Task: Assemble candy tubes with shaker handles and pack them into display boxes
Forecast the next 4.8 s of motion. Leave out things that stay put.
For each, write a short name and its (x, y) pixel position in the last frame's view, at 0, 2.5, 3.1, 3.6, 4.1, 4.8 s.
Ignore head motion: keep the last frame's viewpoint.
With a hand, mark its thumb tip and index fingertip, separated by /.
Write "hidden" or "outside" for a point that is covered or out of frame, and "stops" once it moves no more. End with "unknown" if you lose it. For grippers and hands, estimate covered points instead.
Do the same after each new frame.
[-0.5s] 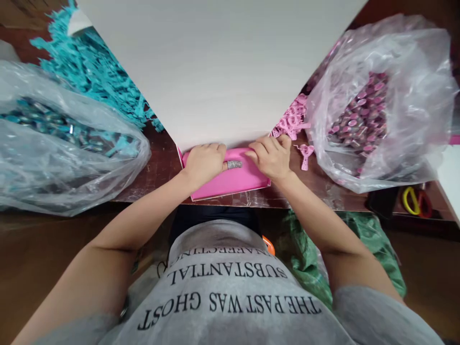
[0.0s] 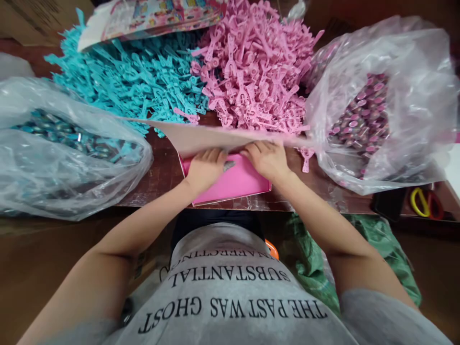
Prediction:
pink display box with white lid: (229, 165) (217, 108) stops
teal shaker handle: hidden hidden hidden hidden (83, 156) (110, 174)
left hand: (231, 159)/(227, 154) (100, 141)/(98, 137) (97, 133)/(112, 138) (171, 115)/(176, 112) (83, 152)/(85, 158) (112, 176)/(122, 179)

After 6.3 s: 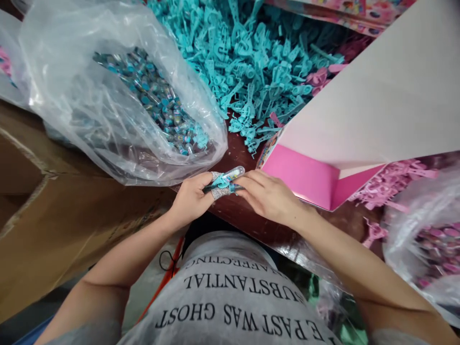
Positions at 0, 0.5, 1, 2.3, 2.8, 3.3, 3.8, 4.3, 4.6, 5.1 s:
teal shaker handle: (219, 182) (254, 186) (290, 144) (301, 142) stops
clear candy tube with blue cap: (234, 174) (267, 179) (302, 142) hidden hidden hidden hidden hidden hidden hidden
clear candy tube with blue cap: (236, 188) (271, 191) (307, 146) hidden hidden hidden hidden hidden hidden hidden
clear candy tube with blue cap: hidden hidden hidden (188, 140) (270, 148) (274, 164) (287, 170) (283, 173) (281, 176) (282, 155)
left hand: (228, 186)/(229, 181) (258, 191)/(259, 183) (282, 193)/(299, 189) unknown
right hand: (237, 190)/(231, 183) (278, 190)/(266, 186) (297, 143)/(295, 135) (188, 143)/(188, 139) (276, 155)/(263, 139) (265, 171)/(270, 163) (284, 175)/(290, 164) (279, 180)/(286, 170) (278, 183)/(282, 173) (283, 162)/(284, 154)

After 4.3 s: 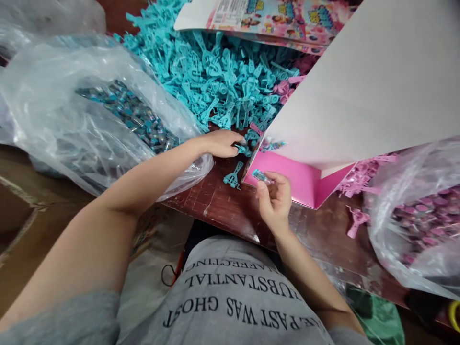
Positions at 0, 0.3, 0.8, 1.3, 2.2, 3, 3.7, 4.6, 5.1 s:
teal shaker handle: hidden hidden (225, 131) (239, 185) (177, 189) (205, 187) (237, 199) (283, 166) (278, 160)
clear candy tube with blue cap: (262, 176) (260, 179) (260, 160) (253, 179) (176, 178) (212, 174) (247, 194) (292, 160) hidden
clear candy tube with blue cap: hidden hidden hidden hidden hidden (218, 192) (253, 210) (296, 165) hidden
left hand: (234, 150)/(246, 144) (238, 151)/(254, 147) (228, 132)/(232, 125) (238, 187)/(237, 192) (183, 192)/(181, 190) (212, 195)/(211, 190) (244, 208)/(242, 197) (282, 207)/(286, 201) (243, 187)/(246, 177)
right hand: (258, 183)/(264, 173) (258, 186)/(262, 177) (261, 167)/(262, 159) (258, 188)/(249, 180) (180, 150)/(171, 152) (218, 195)/(211, 190) (254, 211)/(249, 185) (285, 168)/(285, 161) (283, 170)/(286, 165)

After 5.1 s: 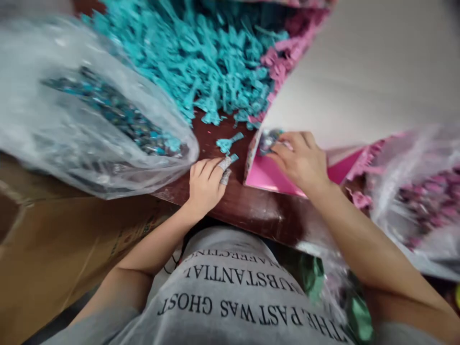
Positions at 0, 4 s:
right hand: (272, 155)/(276, 150) (191, 290)/(210, 231)

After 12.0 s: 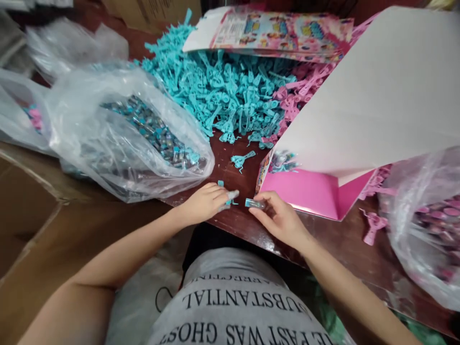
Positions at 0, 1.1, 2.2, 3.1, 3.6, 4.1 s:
teal shaker handle: (228, 198) (207, 201) (194, 202) (257, 210) (295, 177) (283, 170)
clear candy tube with blue cap: (254, 203) (214, 193) (194, 187) (271, 203) (311, 177) hidden
clear candy tube with blue cap: hidden hidden (215, 187) (271, 213) (313, 183) hidden
left hand: (226, 203)/(235, 196) (204, 206)/(210, 209) (201, 207)/(198, 199) (262, 219)/(269, 201) (289, 160)/(269, 134) (267, 150)/(269, 140)
right hand: (252, 206)/(254, 199) (212, 200)/(207, 193) (215, 190)/(202, 176) (281, 210)/(279, 223) (300, 184)/(296, 176) (286, 173)/(288, 167)

